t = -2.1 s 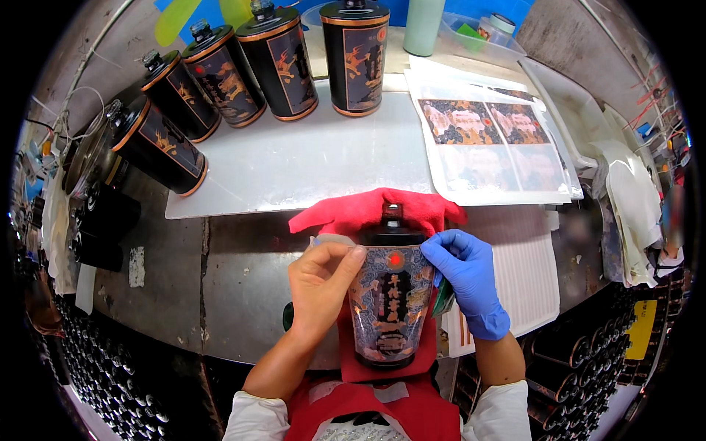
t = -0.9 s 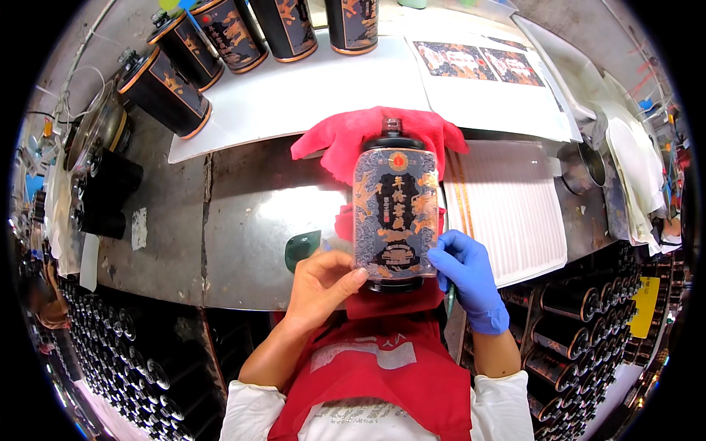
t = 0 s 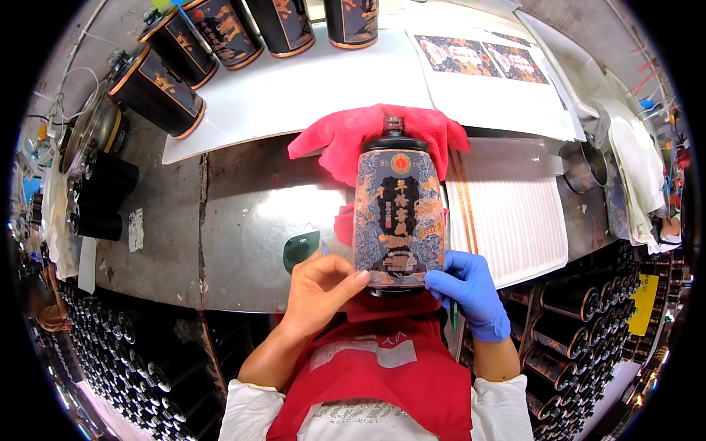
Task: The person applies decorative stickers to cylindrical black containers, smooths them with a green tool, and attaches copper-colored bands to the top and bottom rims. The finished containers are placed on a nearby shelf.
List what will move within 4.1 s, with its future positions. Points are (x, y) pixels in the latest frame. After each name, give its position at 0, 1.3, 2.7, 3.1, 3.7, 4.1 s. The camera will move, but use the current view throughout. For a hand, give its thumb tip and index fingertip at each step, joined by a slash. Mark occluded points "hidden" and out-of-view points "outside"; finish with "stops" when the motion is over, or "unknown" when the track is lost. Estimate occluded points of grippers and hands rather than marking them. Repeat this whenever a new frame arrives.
green plastic scraper: (453, 313) (452, 257) (439, 284) (437, 280) (485, 247) (400, 229)
left hand: (365, 275)/(358, 283) (372, 205)/(355, 164) (368, 220)/(346, 164) (380, 229)/(349, 172) (325, 266)/(290, 229) (310, 263)/(293, 239)
right hand: (426, 277)/(434, 283) (432, 210)/(428, 196) (432, 220)/(440, 174) (419, 231)/(429, 177) (500, 212)/(477, 209) (407, 234)/(395, 204)

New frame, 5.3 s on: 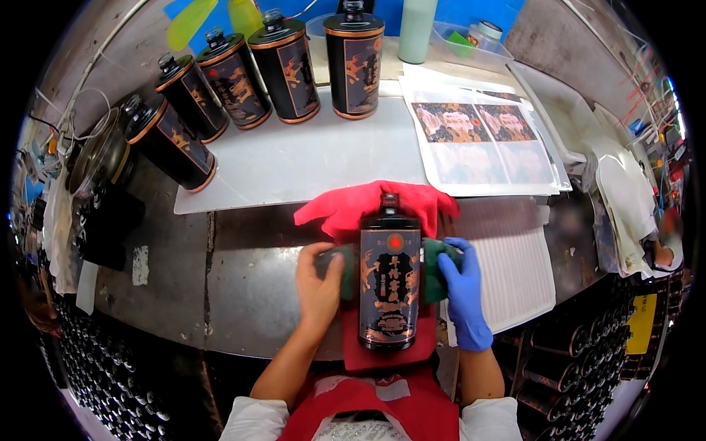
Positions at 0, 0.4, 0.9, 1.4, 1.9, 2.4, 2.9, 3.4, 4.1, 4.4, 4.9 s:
black cylindrical bottle: (389, 277) (389, 277) (389, 277) (373, 270) (368, 270) (368, 272) (371, 274) (378, 271) (371, 277) (373, 272) (393, 276)
decorative label sticker: (389, 284) (389, 284) (389, 284) (377, 276) (373, 277) (371, 279) (373, 280) (381, 273) (369, 284) (371, 280) (399, 282)
green plastic scraper: (439, 270) (432, 283) (428, 296) (421, 264) (412, 337) (419, 291) (417, 307) (441, 281) (412, 354) (443, 203) (414, 226)
green plastic scraper: (336, 270) (344, 292) (350, 305) (322, 290) (306, 301) stops
left hand: (339, 256)/(327, 246) (346, 278)/(334, 267) (359, 295)/(345, 282) (326, 286)/(316, 277) (354, 332)/(328, 287) (356, 329)/(355, 304) (375, 348)/(364, 306) (383, 346)/(406, 314) (374, 366)/(381, 360) (367, 325)/(351, 283) (376, 334)/(363, 302)
right hand: (440, 258)/(444, 243) (433, 274)/(438, 257) (428, 287)/(440, 265) (425, 259)/(436, 241) (420, 343)/(428, 339) (422, 297)/(426, 282) (417, 306)/(426, 288) (442, 279)/(446, 262) (422, 355)/(423, 347) (433, 221)/(435, 207) (421, 237)/(418, 209)

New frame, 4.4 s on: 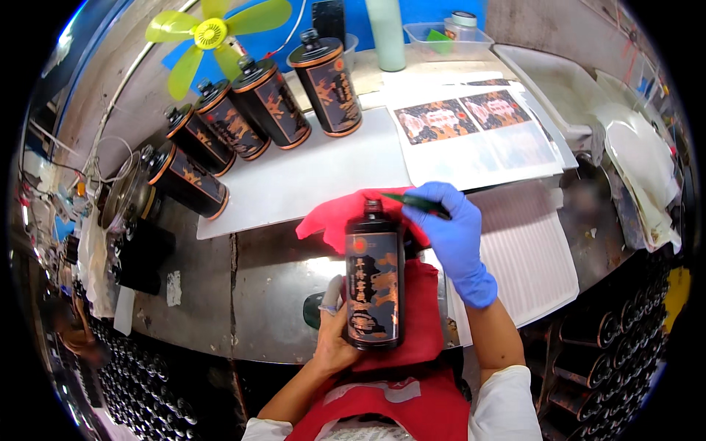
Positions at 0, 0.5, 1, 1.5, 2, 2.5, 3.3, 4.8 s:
black cylindrical bottle: (374, 279) (390, 280) (394, 280) (394, 277) (390, 277) (381, 279) stops
decorative label sticker: (372, 287) (396, 286) (404, 285) (407, 282) (399, 281) (388, 284) (378, 285) (388, 285)
green plastic scraper: (418, 204) (386, 230) (381, 203) (380, 185) (420, 281) (490, 352) (489, 367) (504, 261)
copper-colored band strip: (458, 282) (458, 282) (458, 282) (458, 282) (458, 282) (458, 282) (474, 286) (385, 235)
left hand: (373, 330)/(352, 291) (379, 337)/(359, 306) (389, 341)/(364, 311) (396, 348)/(366, 310) (392, 347)/(352, 302) (380, 334)/(348, 290) (376, 340)/(341, 291) (347, 255)/(344, 254)
right hand: (411, 223)/(410, 209) (396, 239)/(385, 213) (378, 215)/(365, 196) (380, 209)/(369, 193) (428, 308)/(423, 295) (497, 324)/(495, 312) (493, 332)/(500, 330) (487, 225)/(493, 231)

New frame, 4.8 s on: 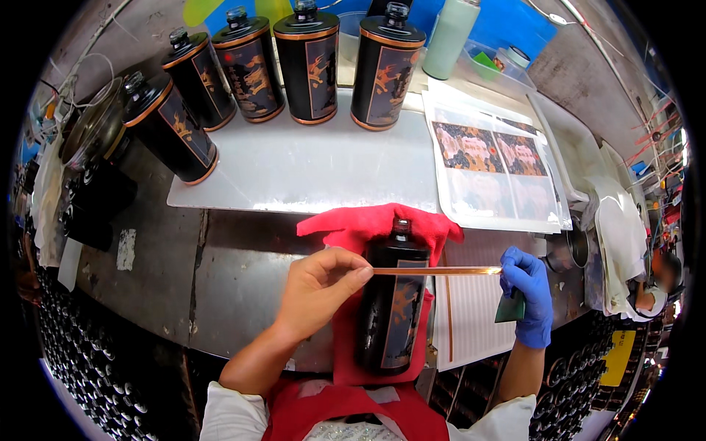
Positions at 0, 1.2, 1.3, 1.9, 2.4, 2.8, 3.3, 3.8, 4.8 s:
black cylindrical bottle: (394, 301) (394, 301) (394, 301) (394, 301) (394, 301) (379, 300) stops
decorative label sticker: (405, 312) (405, 312) (405, 312) (405, 312) (405, 312) (385, 303) (373, 298) hidden hidden
green plastic scraper: (510, 308) (505, 295) (504, 294) (496, 291) (493, 288) (490, 287) (490, 292) (460, 300) (447, 304)
copper-colored band strip: (435, 270) (440, 251) (441, 251) (432, 252) (429, 254) (436, 253) (435, 253) (416, 254) (406, 252)
left hand: (369, 272)/(365, 269) (373, 252)/(369, 250) (371, 252)/(366, 250) (372, 247)/(356, 244) (362, 248)/(348, 246) (399, 379)/(394, 321) (400, 367)/(421, 346) (383, 388)/(374, 350) (403, 374)/(408, 340)
right hand: (504, 271)/(506, 277) (501, 261)/(504, 267) (500, 261)/(503, 267) (490, 257)/(493, 263) (483, 254)/(488, 259) (473, 256)/(478, 256) (470, 256)/(470, 260) (431, 257)/(428, 262) (421, 255)/(419, 259)

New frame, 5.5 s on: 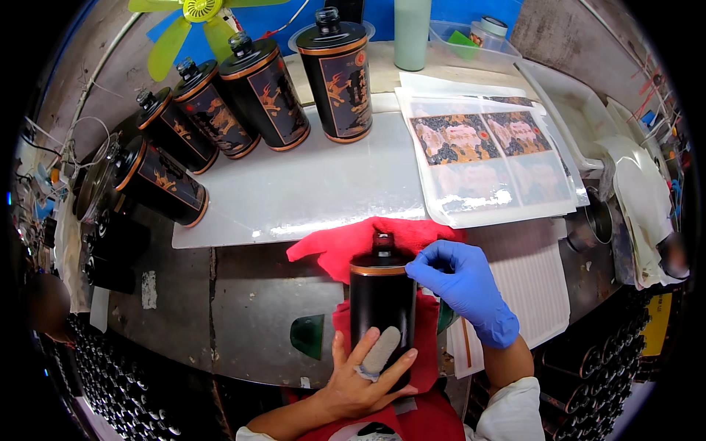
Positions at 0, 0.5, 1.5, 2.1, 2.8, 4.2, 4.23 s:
green plastic scraper: (445, 316) (459, 311) (468, 312) (462, 312) (435, 280) (439, 279) (424, 278)
copper-colored band strip: (378, 270) (381, 270) (393, 269) (385, 260) (378, 263) stops
left hand: (411, 391)/(409, 356) (399, 404)/(396, 355) (382, 266)/(346, 222) (408, 261)/(344, 213) (399, 384)/(355, 314) (388, 387)/(382, 356) (395, 387)/(398, 359)
right hand: (411, 268)/(414, 271) (431, 264)/(432, 271) (475, 304)/(468, 279) (468, 296)/(461, 268) (437, 262)/(441, 242) (432, 263)/(439, 240) (425, 264)/(433, 240)

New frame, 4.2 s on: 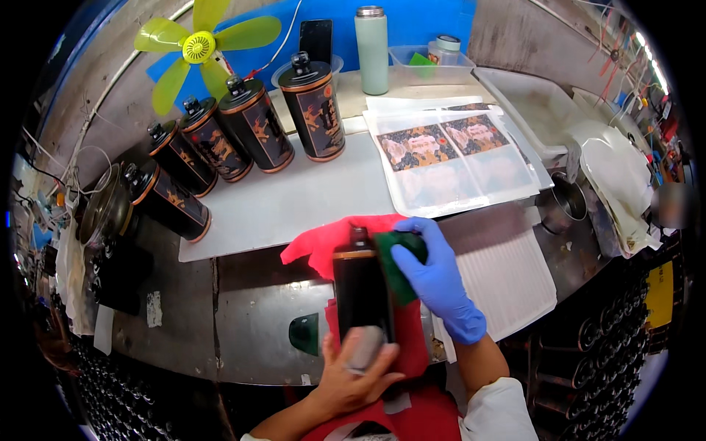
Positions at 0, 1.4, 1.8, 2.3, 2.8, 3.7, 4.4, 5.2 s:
green plastic scraper: (399, 262) (463, 361) (467, 344) (489, 344) (504, 383) (510, 352) (511, 350) (504, 346)
copper-colored band strip: (439, 321) (439, 321) (441, 294) (383, 312) (215, 439) (369, 380) (363, 372) (397, 365)
left hand: (390, 372)/(387, 340) (374, 357)/(341, 311) (374, 355)/(342, 310) (384, 360)/(354, 315) (375, 382)/(377, 378) (362, 365)/(357, 367) (365, 365)/(349, 355) (396, 373)/(383, 337)
right hand: (398, 250)/(403, 230) (458, 341)/(478, 330) (457, 321)/(469, 312) (462, 319)/(459, 314) (469, 357)/(466, 346) (495, 327)/(495, 332) (495, 326)/(495, 330) (485, 323)/(486, 324)

